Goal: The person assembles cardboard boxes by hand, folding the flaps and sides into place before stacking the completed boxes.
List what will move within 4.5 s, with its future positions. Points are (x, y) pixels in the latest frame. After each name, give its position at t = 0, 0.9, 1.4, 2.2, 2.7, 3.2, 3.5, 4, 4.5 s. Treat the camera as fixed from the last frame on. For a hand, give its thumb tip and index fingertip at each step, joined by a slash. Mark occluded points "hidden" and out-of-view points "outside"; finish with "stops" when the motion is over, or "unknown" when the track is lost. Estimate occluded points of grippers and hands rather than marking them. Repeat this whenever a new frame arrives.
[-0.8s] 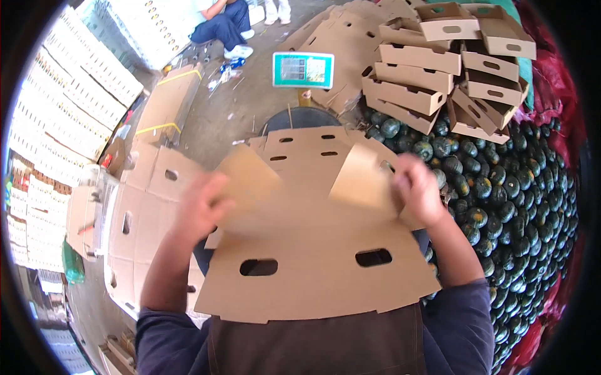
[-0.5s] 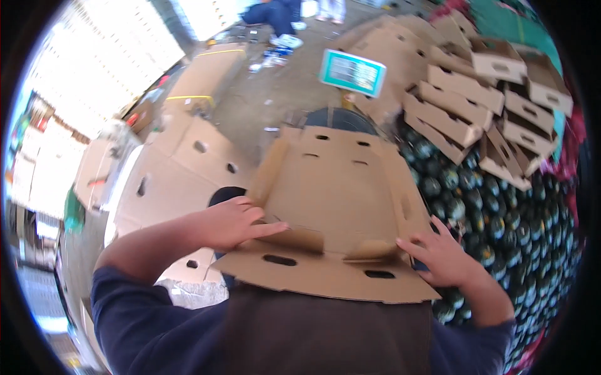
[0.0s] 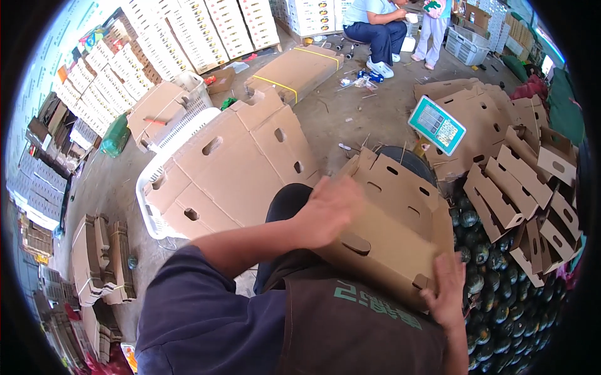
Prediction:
brown cardboard tray box: (387, 234) (410, 137) (391, 231) (388, 239) (385, 244) (510, 173) hidden (568, 151) (568, 151)
brown cardboard tray box: (406, 183) (406, 183) (406, 183) (406, 183) (406, 183) (406, 183) (406, 183) (401, 207) (418, 200)
left hand: (347, 211)/(357, 186) (353, 207)/(369, 194) (336, 180)/(340, 165) (332, 185)/(342, 171) (314, 258)/(316, 247) (336, 200)/(336, 175) (330, 238)/(345, 214) (332, 188)/(330, 185) (317, 138)/(319, 127)
right hand: (433, 288)/(443, 262) (469, 228)/(450, 215) (512, 252)/(495, 257) (446, 276)/(461, 258) (385, 292)/(389, 290) (515, 264)/(518, 262) unknown

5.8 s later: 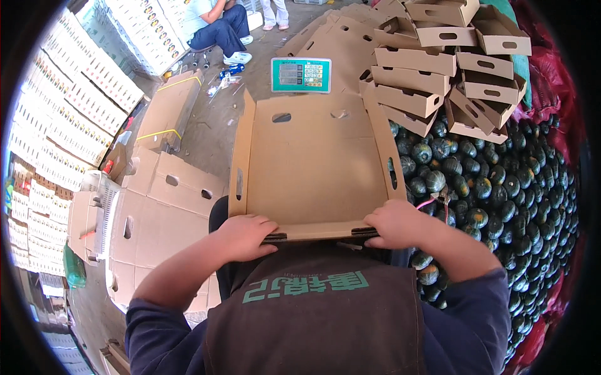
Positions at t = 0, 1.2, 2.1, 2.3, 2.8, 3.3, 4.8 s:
brown cardboard tray box: (315, 169) (251, 187) (295, 178) (298, 178) (293, 190) (340, 152) (394, 114)
left hand: (271, 248)/(274, 225) (154, 163)/(179, 142) (213, 194)/(204, 168) (260, 249)/(256, 225) (256, 246)/(260, 232) (214, 212)/(210, 206) (310, 211)/(311, 206)
right hand: (369, 236)/(374, 215) (404, 150)/(390, 161) (372, 184)/(378, 154) (367, 235)/(365, 206) (360, 227)/(353, 218) (336, 186)/(341, 179) (405, 167)/(409, 163)

